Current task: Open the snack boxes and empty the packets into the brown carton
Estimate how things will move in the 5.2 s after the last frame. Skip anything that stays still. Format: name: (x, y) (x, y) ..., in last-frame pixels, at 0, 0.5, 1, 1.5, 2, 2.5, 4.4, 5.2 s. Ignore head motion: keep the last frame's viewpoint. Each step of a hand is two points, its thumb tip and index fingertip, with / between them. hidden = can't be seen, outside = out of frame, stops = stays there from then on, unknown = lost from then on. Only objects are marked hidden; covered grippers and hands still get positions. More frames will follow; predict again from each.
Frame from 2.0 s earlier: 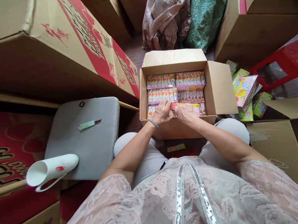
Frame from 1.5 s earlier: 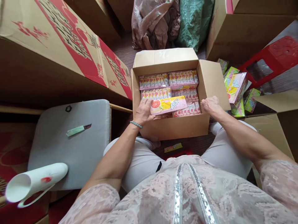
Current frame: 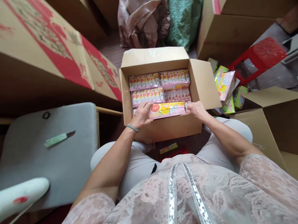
pink and yellow grapefruit snack box: (167, 110) (182, 81) (230, 78) stops
pink and yellow grapefruit snack box: (136, 112) (136, 112) (136, 112) (136, 112) (136, 112) (141, 117) (157, 113) (165, 110)
small knife: hidden (204, 85) (241, 77) (211, 79) (199, 82) (196, 83) (185, 83) (164, 115)
left hand: (151, 119)/(153, 107) (190, 89)/(181, 89) unknown
right hand: (190, 107)/(189, 109) (208, 88)/(202, 88) (244, 78)/(230, 78) (211, 78)/(205, 83) (199, 81)/(195, 85) (196, 81)/(193, 87) (184, 83)/(184, 88) (172, 115)/(169, 117)

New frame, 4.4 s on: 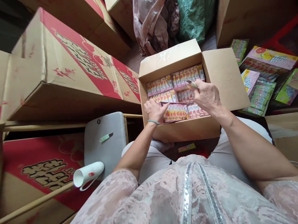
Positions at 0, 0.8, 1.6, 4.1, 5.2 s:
pink and yellow grapefruit snack box: (173, 113) (174, 119) (174, 122) (278, 87) (278, 87)
pink and yellow grapefruit snack box: (164, 98) (164, 98) (164, 98) (167, 105) (173, 108)
small knife: (193, 85) (171, 122) hidden (216, 74) (190, 97)
right hand: (191, 86)/(192, 91) (179, 122)/(176, 123) (173, 127)/(169, 125) (210, 73)/(208, 84) (189, 98)/(189, 99)

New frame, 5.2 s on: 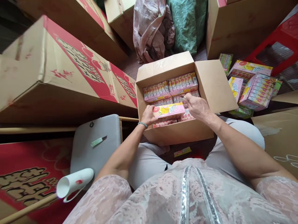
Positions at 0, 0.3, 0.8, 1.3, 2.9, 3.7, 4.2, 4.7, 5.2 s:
pink and yellow grapefruit snack box: (169, 111) (177, 111) (177, 116) (177, 117) (246, 80) stops
pink and yellow grapefruit snack box: (183, 83) (183, 83) (183, 83) (183, 83) (183, 83) (187, 94) (188, 114) (189, 111) (180, 112)
small knife: (185, 99) hidden hidden hidden (240, 79) (217, 84) (216, 83) (208, 87) (185, 109)
left hand: (157, 118)/(156, 109) (163, 119)/(162, 104) (163, 127)/(166, 112) (163, 130)/(168, 115) (213, 87)/(207, 86) (186, 99)/(180, 88) (187, 102)/(179, 107) (184, 111)/(181, 106) (172, 120)/(167, 110)
right hand: (184, 99)/(184, 101) (179, 116)/(175, 115) (178, 123)/(173, 121) (175, 123)/(172, 122) (244, 74)/(231, 81) (215, 82)/(212, 90) (213, 82)/(212, 89) (206, 85)/(204, 91) (189, 111)/(187, 111)

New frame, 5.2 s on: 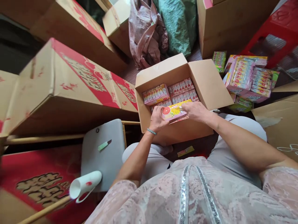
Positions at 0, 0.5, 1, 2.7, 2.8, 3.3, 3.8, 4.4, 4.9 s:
pink and yellow grapefruit snack box: (177, 111) (180, 116) (181, 118) (274, 69) stops
pink and yellow grapefruit snack box: (156, 95) (156, 95) (156, 95) (156, 95) (156, 95) (156, 92) (157, 107) (164, 104) (180, 118)
small knife: (181, 108) hidden hidden (253, 61) (247, 61) (206, 72) (194, 79) (197, 82) hidden
left hand: (170, 120)/(165, 110) (166, 129)/(164, 117) (165, 132)/(169, 119) (211, 80)/(208, 79) (195, 81)/(192, 78) (162, 97)/(154, 87) (158, 114)/(157, 104) (158, 115)/(151, 106) (174, 129)/(164, 119)
right hand: (185, 109)/(183, 110) (175, 125)/(171, 124) (181, 122)/(179, 123) (250, 60)/(234, 68) (243, 62)/(228, 69) (201, 70)/(202, 79) (190, 77)/(190, 85) (196, 82)/(192, 83) (181, 123)/(179, 122)

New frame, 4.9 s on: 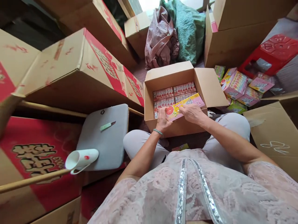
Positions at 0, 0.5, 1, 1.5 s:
right hand: (183, 111)/(181, 112) (175, 115)/(177, 116) (178, 112)/(179, 112) (211, 99)/(211, 99)

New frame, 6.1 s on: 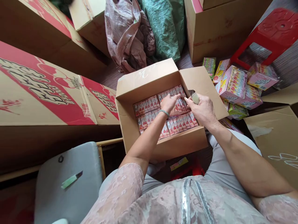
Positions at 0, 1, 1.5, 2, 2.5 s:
red and pink snack box: (178, 107) (184, 112) (159, 183) (148, 198) (152, 191)
small knife: (194, 97) (203, 93) (172, 133) hidden hidden
left hand: (178, 93)/(171, 94) (174, 103)/(165, 100) (161, 155)/(142, 140) (151, 159)/(146, 144) (154, 159)/(145, 148)
right hand: (185, 98)/(188, 105) (192, 93)/(195, 100) (174, 135)/(174, 135) (163, 150)/(160, 148) (161, 151)/(159, 149)

